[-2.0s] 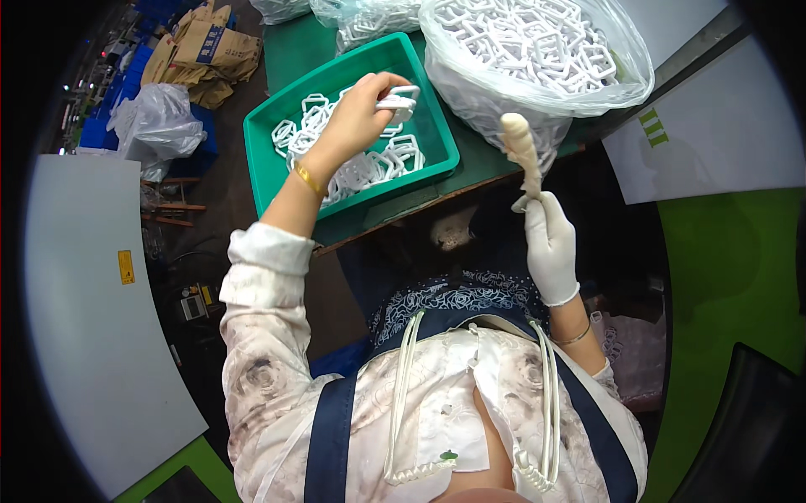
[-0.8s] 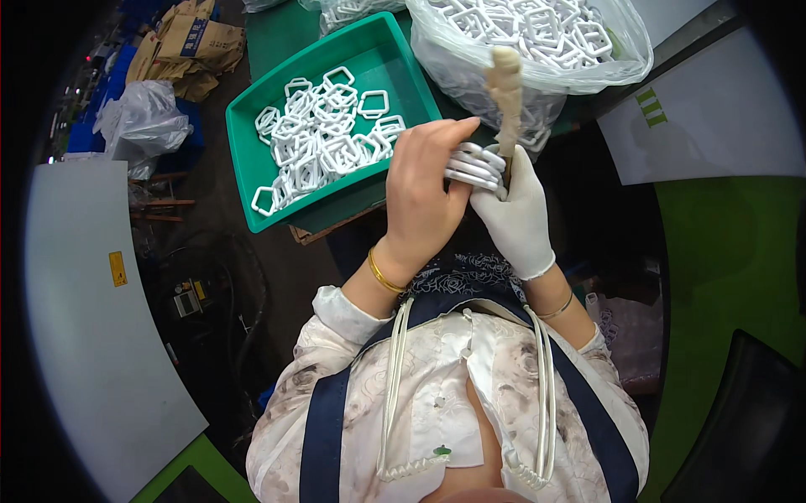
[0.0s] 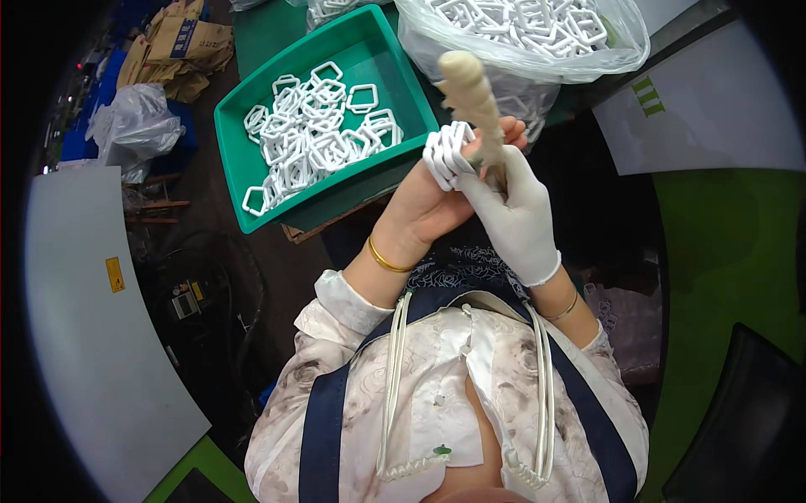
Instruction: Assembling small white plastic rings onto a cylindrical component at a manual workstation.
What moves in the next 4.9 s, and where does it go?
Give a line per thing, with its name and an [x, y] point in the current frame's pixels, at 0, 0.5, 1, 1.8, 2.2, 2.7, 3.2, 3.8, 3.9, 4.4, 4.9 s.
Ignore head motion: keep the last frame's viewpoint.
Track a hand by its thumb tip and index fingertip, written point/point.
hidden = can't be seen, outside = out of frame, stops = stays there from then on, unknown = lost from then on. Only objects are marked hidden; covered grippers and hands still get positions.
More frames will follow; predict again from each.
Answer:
tape-wrapped cylindrical tool: [479, 111] [473, 110] [539, 96] [474, 134] [479, 128] [421, 182] [460, 135] [576, 117] [612, 126] [627, 146] [613, 138]
bunch of white plastic rings: [450, 155] [444, 156] [458, 143] [435, 143] [434, 143] [446, 125] [440, 134] [414, 74] outside hidden hidden
left hand: [478, 133]/[507, 120] [473, 141]/[496, 114] [474, 142]/[492, 111] [445, 139]/[463, 114] [453, 147]/[461, 112] [448, 140]/[459, 102] [457, 136]/[462, 107] [405, 98]/[403, 66] outside outside outside
right hand: [466, 175]/[471, 158] [461, 181]/[472, 164] [497, 151]/[514, 147] [501, 177]/[497, 188] [500, 182]/[493, 190] [460, 220]/[461, 221] [462, 208]/[482, 190] [571, 165]/[555, 175] [596, 172]/[577, 178] [611, 186]/[590, 193] [599, 182]/[578, 189]

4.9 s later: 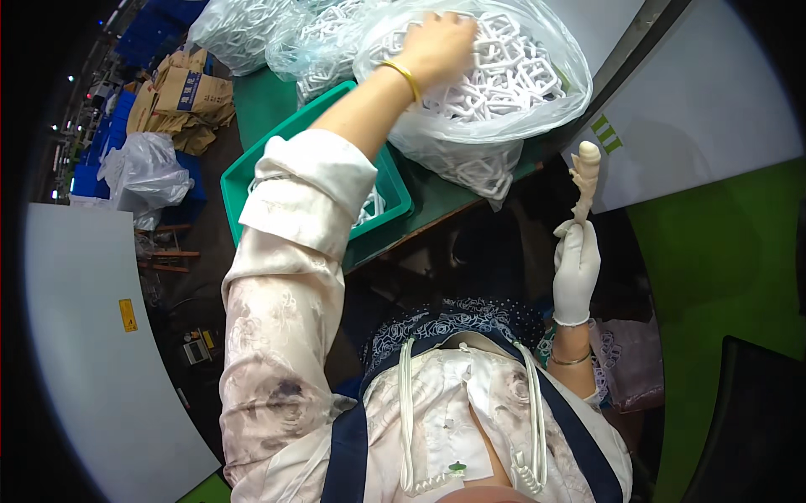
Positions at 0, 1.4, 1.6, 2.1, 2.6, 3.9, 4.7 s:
tape-wrapped cylindrical tool: [584, 182] [535, 178] [534, 182] [532, 182] [532, 184] [485, 176] [461, 217]
bunch of white plastic rings: hidden [375, 170] [361, 158] [385, 189] [361, 171] [454, 214] [428, 203]
left hand: [476, 53]/[483, 26] [373, 179]/[369, 161] [362, 163]/[363, 160] [385, 204]/[387, 176] [364, 172]/[365, 165] [448, 207]/[456, 189] [443, 202]/[452, 170]
right hand: [575, 225]/[558, 234] [534, 221]/[522, 234] [534, 224]/[522, 237] [532, 225]/[521, 236] [533, 224]/[520, 235] [456, 245]/[468, 209] [485, 249]/[478, 248]

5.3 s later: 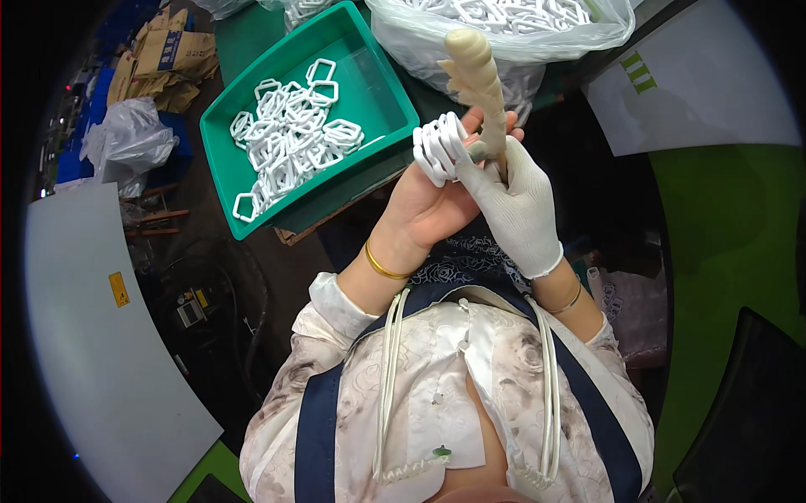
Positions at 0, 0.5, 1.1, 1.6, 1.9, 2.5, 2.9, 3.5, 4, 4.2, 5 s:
tape-wrapped cylindrical tool: [482, 92] [449, 143] [427, 152] [492, 90] [501, 84] [475, 97] [474, 95] [518, 87] [413, 166] [468, 116] [555, 110]
bunch of white plastic rings: [441, 148] [406, 139] [422, 122] [439, 147] [443, 151] [422, 155] [434, 151] [444, 138] [450, 120] [430, 135] hidden
left hand: [456, 130]/[495, 107] [422, 117]/[450, 97] [423, 113]/[464, 101] [451, 127]/[477, 119] [456, 133]/[482, 119] [444, 128]/[482, 104] [443, 137]/[471, 115] [441, 141]/[468, 108] [440, 138]/[450, 103] [436, 144]/[451, 101] outside
right hand: [460, 166]/[466, 155] [489, 180]/[487, 189] [479, 188]/[479, 190] [511, 146]/[509, 155] [467, 159]/[466, 147] [457, 171]/[460, 156] [451, 173]/[468, 158] [475, 160]/[488, 153] [469, 199]/[469, 201] [501, 166]/[498, 173] unknown

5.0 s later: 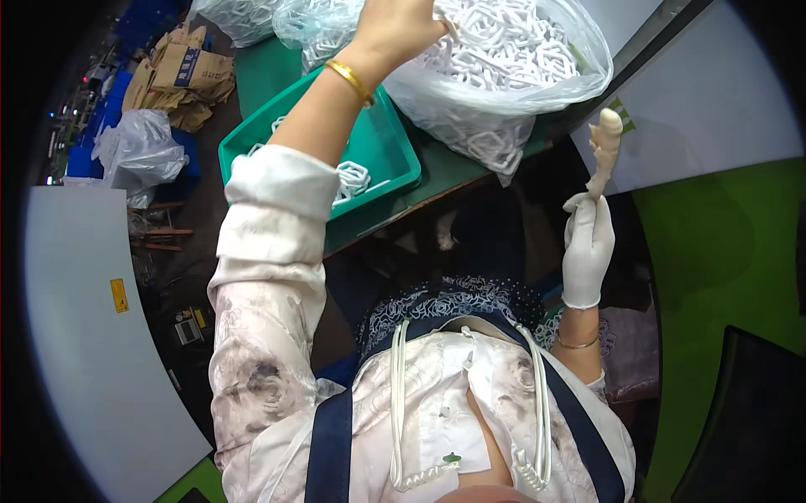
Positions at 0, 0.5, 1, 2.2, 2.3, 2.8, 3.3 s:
tape-wrapped cylindrical tool: [542, 156] [588, 155] [592, 160] [596, 76] [601, 85] [593, 104] [583, 102]
left hand: [450, 17]/outside [500, 51]/[494, 28] [507, 5]/[505, 2] [462, 14]/[452, 7] [475, 57]/[468, 32] [495, 47]/[495, 20] [519, 53]/[500, 27]

